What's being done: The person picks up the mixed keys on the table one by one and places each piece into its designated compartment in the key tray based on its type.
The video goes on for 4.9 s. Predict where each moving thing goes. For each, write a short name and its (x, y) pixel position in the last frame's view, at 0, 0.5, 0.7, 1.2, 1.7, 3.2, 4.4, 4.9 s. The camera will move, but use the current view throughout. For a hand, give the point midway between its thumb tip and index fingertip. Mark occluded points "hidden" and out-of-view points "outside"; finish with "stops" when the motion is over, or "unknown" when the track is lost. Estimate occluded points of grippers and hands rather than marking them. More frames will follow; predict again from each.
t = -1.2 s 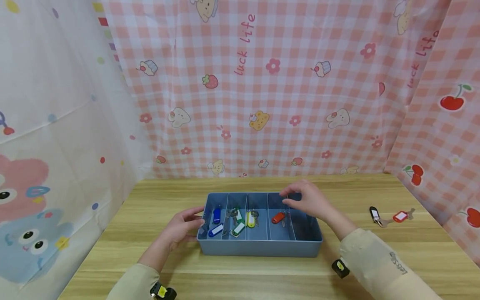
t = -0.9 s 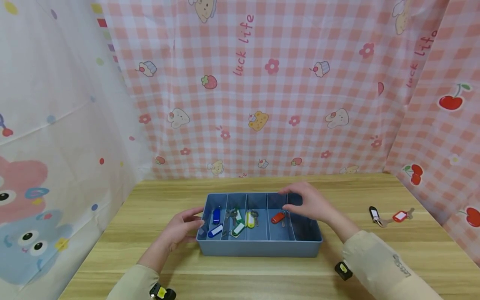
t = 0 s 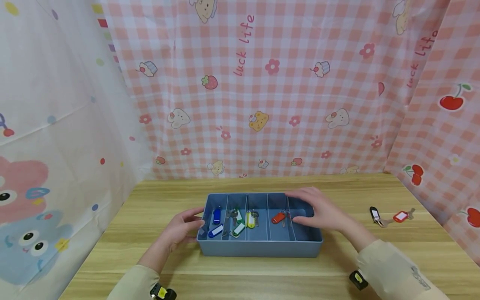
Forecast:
right hand: (286, 204) (297, 206) (300, 206) (313, 207) (325, 211) (372, 214) (389, 207) (393, 210)

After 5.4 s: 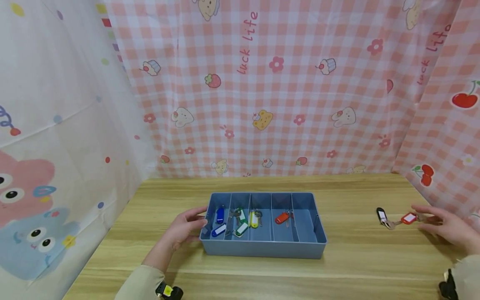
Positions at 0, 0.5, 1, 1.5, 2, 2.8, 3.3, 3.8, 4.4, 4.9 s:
key with red tag: (410, 218) (409, 220) (409, 223) (404, 221) (406, 222) (404, 216) (409, 216) (404, 208) (380, 201) (361, 197)
right hand: (400, 215) (401, 217) (400, 221) (404, 218) (407, 216) (402, 209) (401, 204) (397, 197) (375, 190) (357, 185)

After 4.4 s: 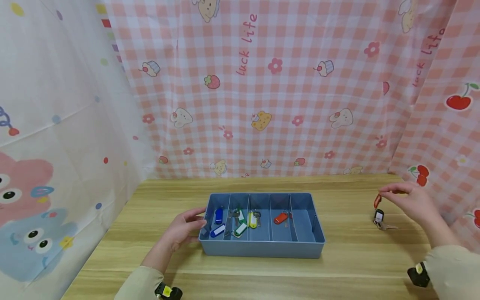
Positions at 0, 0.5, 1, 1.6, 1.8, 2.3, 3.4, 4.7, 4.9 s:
key with red tag: (377, 201) (359, 197) (337, 194) (315, 194) (312, 195) (300, 201) (288, 213) (281, 229) (281, 229)
right hand: (372, 190) (354, 186) (333, 183) (313, 183) (309, 184) (297, 189) (283, 202) (292, 204) (295, 205)

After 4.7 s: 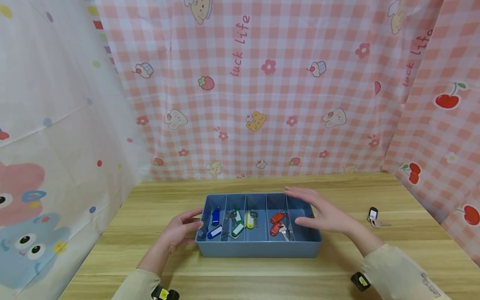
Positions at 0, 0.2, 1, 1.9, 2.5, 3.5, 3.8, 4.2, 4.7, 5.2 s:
right hand: (287, 204) (290, 205) (310, 208) (341, 206) (355, 209) (362, 213) (362, 213) (362, 214) (361, 216) (360, 211)

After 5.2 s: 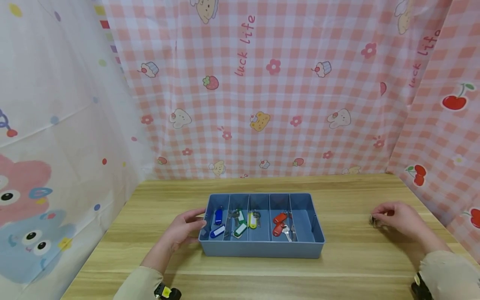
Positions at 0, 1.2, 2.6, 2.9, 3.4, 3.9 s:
key with black tag: (373, 220) (352, 216) (326, 199) (321, 199) (312, 202) hidden
right hand: (364, 213) (349, 203) (325, 187) (320, 186) (311, 190) unknown

